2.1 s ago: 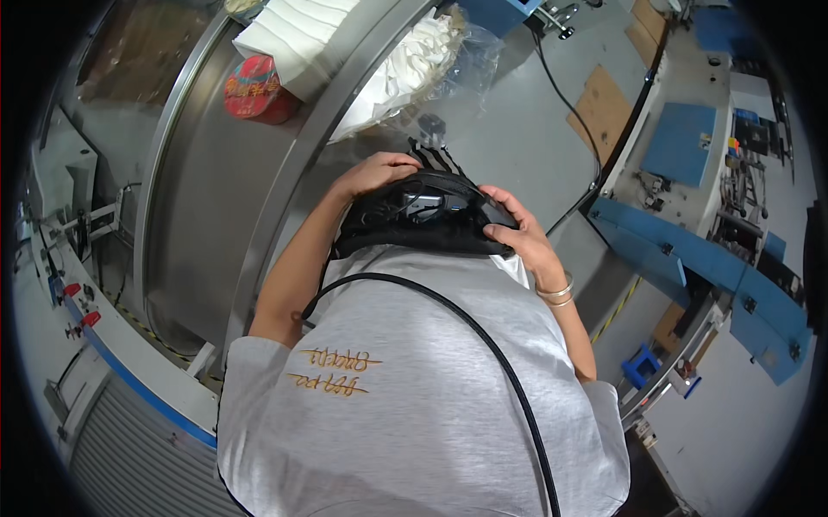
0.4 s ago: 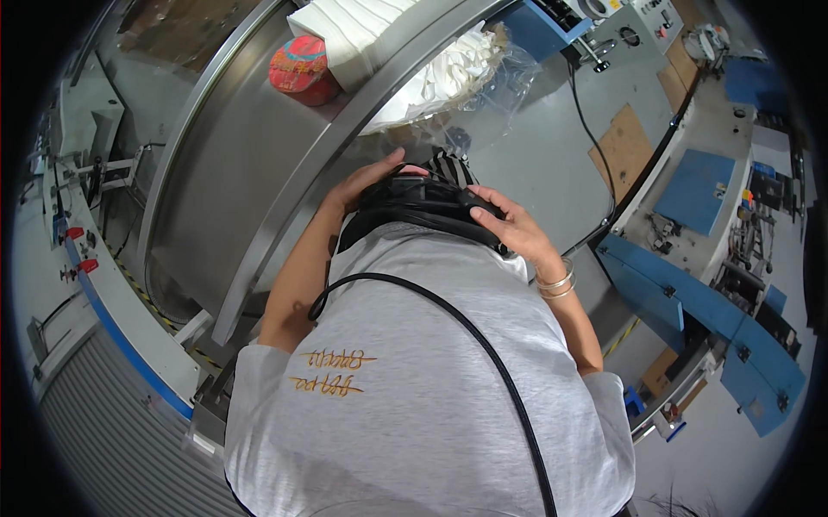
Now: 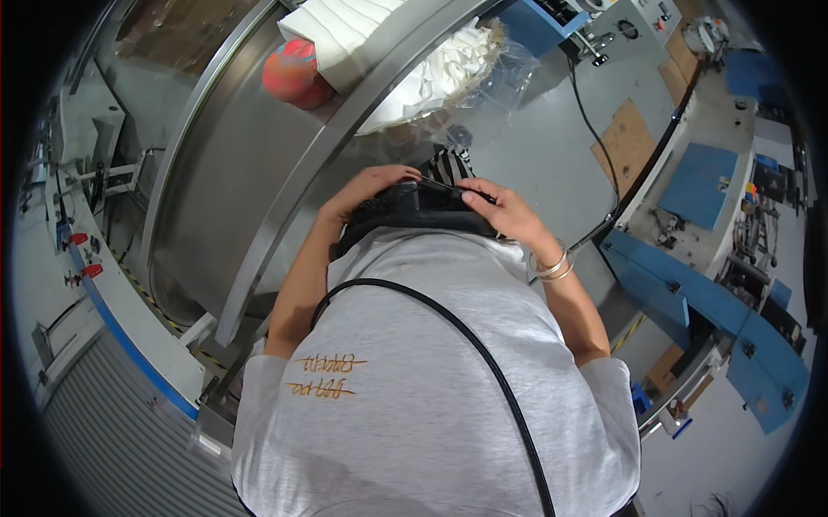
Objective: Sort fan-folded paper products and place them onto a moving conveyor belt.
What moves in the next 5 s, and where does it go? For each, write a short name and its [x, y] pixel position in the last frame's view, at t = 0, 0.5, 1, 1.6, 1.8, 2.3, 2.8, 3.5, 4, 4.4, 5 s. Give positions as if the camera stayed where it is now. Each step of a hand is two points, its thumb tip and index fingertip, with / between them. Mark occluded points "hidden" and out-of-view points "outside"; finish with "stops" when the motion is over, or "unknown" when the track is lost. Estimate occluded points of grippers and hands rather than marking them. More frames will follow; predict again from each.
red cylindrical can: [296, 74] [296, 74] [296, 74] [283, 99] [225, 98] stops
long row of folded white napkins: [347, 28] [347, 28] [347, 28] [347, 28] [347, 28] outside outside stops
left hand: [404, 168]/[418, 177] [401, 170]/[415, 176] [354, 123]/[353, 94] [307, 107]/[259, 83] [303, 108]/[273, 99] [361, 81]/[296, 62] [358, 77]/[304, 68] [328, 81]/[286, 88] [326, 84]/[287, 86] [330, 79]/[287, 87] [331, 77]/[290, 85]
right hand: [468, 196]/[460, 185] [468, 185]/[462, 182] [456, 86]/[448, 77] [351, 94]/[334, 84] [356, 89]/[332, 83] [372, 76]/[361, 71] [464, 24]/[455, 17] outside outside outside outside

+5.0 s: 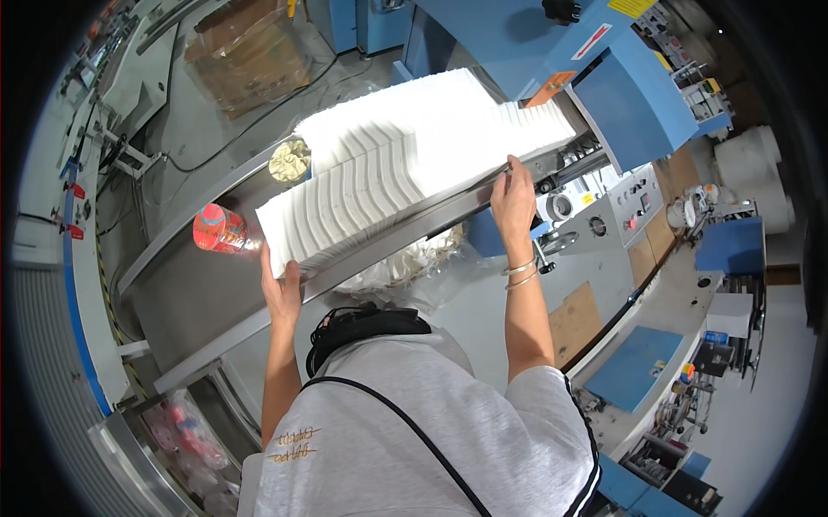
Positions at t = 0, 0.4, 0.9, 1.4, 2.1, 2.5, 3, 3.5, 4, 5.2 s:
red cylindrical can: [219, 229] [219, 229] [219, 229] [219, 229] [219, 229] [219, 229] [219, 229] [232, 165] [432, 166] [432, 175]
long row of folded white napkins: [383, 184] [382, 180] [386, 187] [384, 181] [218, 287] [201, 292] [208, 295] [226, 276] [228, 277] [210, 300]
left hand: [293, 260]/[267, 240] [293, 259]/[267, 239] [295, 251]/[280, 241] [313, 223]/[307, 207] [181, 325]/[188, 318] [173, 330]/[177, 319] [182, 323]/[183, 316] [176, 328]/[176, 320] [175, 327]/[179, 318] [161, 321]/[169, 312]
right hand: [506, 176]/[512, 158] [502, 172]/[510, 158] [489, 173]/[505, 156] [470, 159]/[485, 154] [289, 269]/[318, 215] [272, 254]/[284, 226] [220, 215]/[243, 173] [239, 182]/[271, 109] [421, 157]/[443, 142] [290, 224]/[300, 222]

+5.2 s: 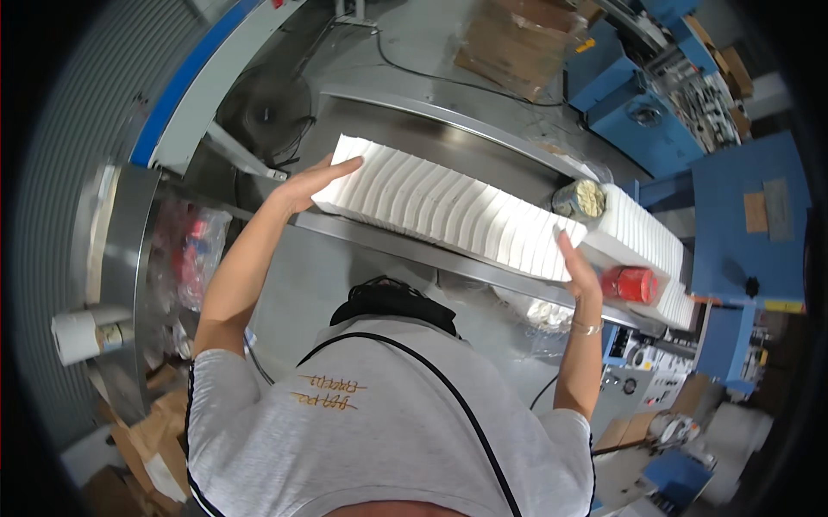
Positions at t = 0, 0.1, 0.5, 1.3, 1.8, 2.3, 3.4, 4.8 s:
long row of folded white napkins: [448, 208] [445, 204] [410, 188] [106, 257] [110, 263] [107, 246] [97, 241] [90, 254]
left hand: [365, 164]/[354, 160] [382, 182]/[360, 169] [369, 175]/[367, 167] [110, 291]/[122, 286] [114, 298]/[138, 311] [143, 195]/[168, 191] [137, 181]/[118, 189] [132, 210]/[121, 205]
right hand: [557, 232]/[542, 229] [520, 232]/[529, 221] [515, 214]/[525, 196] [136, 195]/[142, 189] [104, 218]/[113, 206] [105, 298]/[104, 299] [146, 187]/[137, 188] [167, 119]/[177, 115]

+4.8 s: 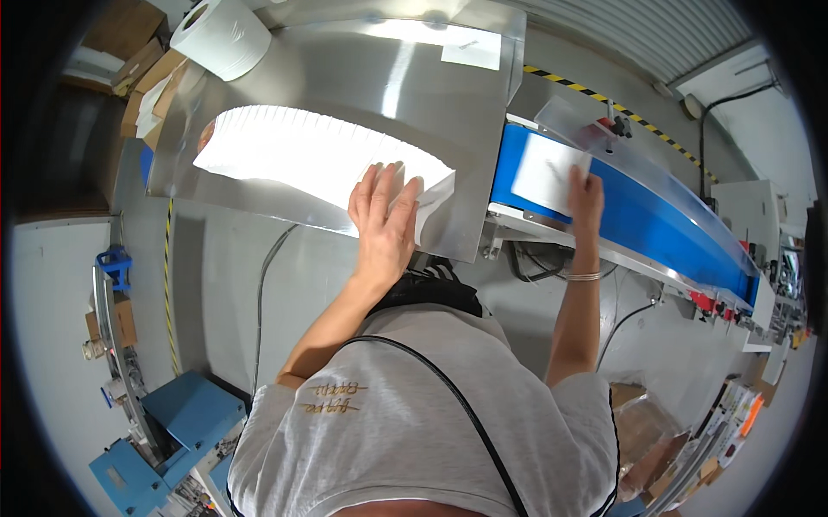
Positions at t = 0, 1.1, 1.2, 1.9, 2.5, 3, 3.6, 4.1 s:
small white napkin bundle: [549, 172] [702, 257] [702, 257] [702, 257] hidden hidden hidden hidden
small white napkin bundle: hidden [398, 210] [395, 219] [607, 202] [718, 277] stops
small white napkin bundle: hidden hidden hidden hidden [542, 169] [631, 211] stops
small white napkin bundle: hidden hidden hidden hidden hidden [398, 187] [572, 178] [736, 280]
left hand: [410, 206]/[416, 182] [397, 204]/[408, 184] [399, 204]/[410, 184] [390, 194]/[398, 177] [372, 186]/[377, 164] [381, 192]/[390, 171] [367, 184]/[377, 163] [368, 187]/[380, 169]
right hand: [572, 169]/[575, 181] [466, 190]/[472, 157] [454, 192]/[457, 159] [573, 171]/[609, 161] [560, 160]/[569, 168] [425, 185]/[424, 146] [514, 167]/[534, 139] [425, 171]/[432, 143]

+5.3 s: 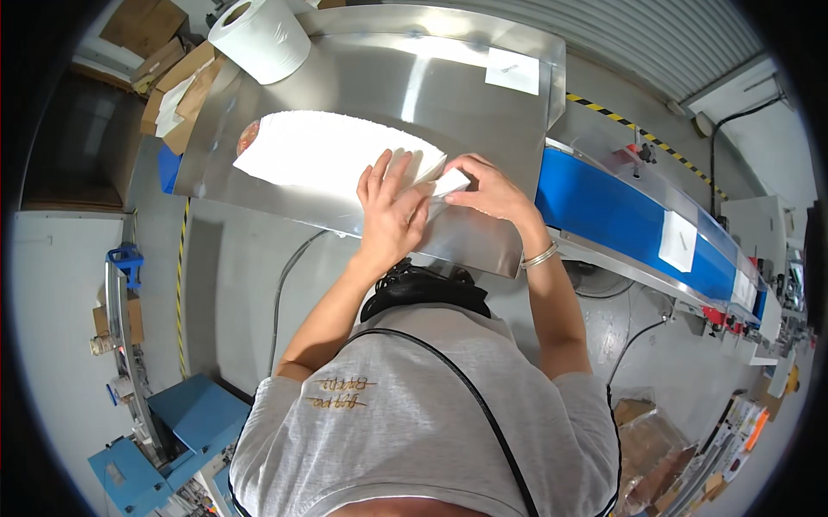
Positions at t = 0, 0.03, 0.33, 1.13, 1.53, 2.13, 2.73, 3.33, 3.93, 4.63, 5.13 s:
small white napkin bundle: [449, 185] [450, 188] [553, 184] [650, 231] [650, 231] [650, 231] hidden hidden hidden hidden hidden
small white napkin bundle: hidden hidden hidden [507, 179] [589, 202] [589, 202] [589, 202] [589, 202] [589, 202] hidden hidden
small white napkin bundle: hidden hidden hidden hidden hidden [502, 177] [688, 218] stops
small white napkin bundle: hidden hidden hidden hidden hidden hidden hidden [515, 167] [646, 187] stops
small white napkin bundle: hidden hidden hidden hidden hidden hidden hidden hidden [381, 131] [727, 257] [727, 257]
left hand: [418, 201]/[427, 185] [419, 199]/[424, 184] [396, 182]/[400, 163] [385, 175]/[389, 152] [388, 182]/[399, 165] [379, 175]/[383, 147] [376, 180]/[385, 161] [362, 173]/[367, 152] [380, 184]/[387, 161] [358, 171]/[366, 153] [348, 166]/[345, 139]
right hand: [454, 197]/[451, 166] [456, 197]/[453, 168] [566, 177]/[574, 180] [537, 166]/[543, 161] [538, 180]/[557, 154] [543, 166]/[546, 164] [501, 171]/[513, 143] [544, 186]/[551, 176] [421, 182]/[416, 148] [551, 174]/[577, 157] [464, 162]/[470, 151]

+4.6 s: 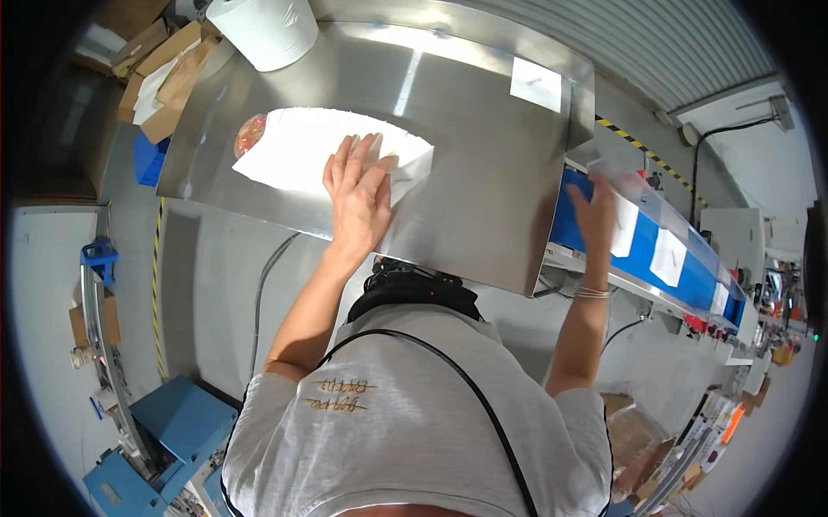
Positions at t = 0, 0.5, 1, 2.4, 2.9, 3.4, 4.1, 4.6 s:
small white napkin bundle: hidden [467, 173] [688, 243] [688, 243] [688, 243] [688, 243] hidden hidden
small white napkin bundle: hidden hidden [393, 164] [643, 227] stops
small white napkin bundle: hidden hidden hidden [465, 166] [695, 271] stops
small white napkin bundle: hidden hidden hidden hidden [288, 106] [454, 167] [609, 211] [609, 211]
small white napkin bundle: hidden hidden hidden hidden hidden hidden [375, 151] [564, 197]
left hand: [381, 181]/[392, 162] [370, 174]/[370, 145] [367, 178]/[381, 161] [339, 165]/[341, 137] [346, 167]/[359, 150] [325, 161]/[329, 137] [335, 166]/[349, 146] [320, 157]/[323, 129]
right hand: [565, 192]/[590, 176] [485, 175]/[488, 162] [506, 184]/[520, 151] [491, 164]/[495, 162] [495, 172]/[510, 141] [486, 167]/[488, 160] [378, 168]/[370, 125] [588, 193]/[583, 184]

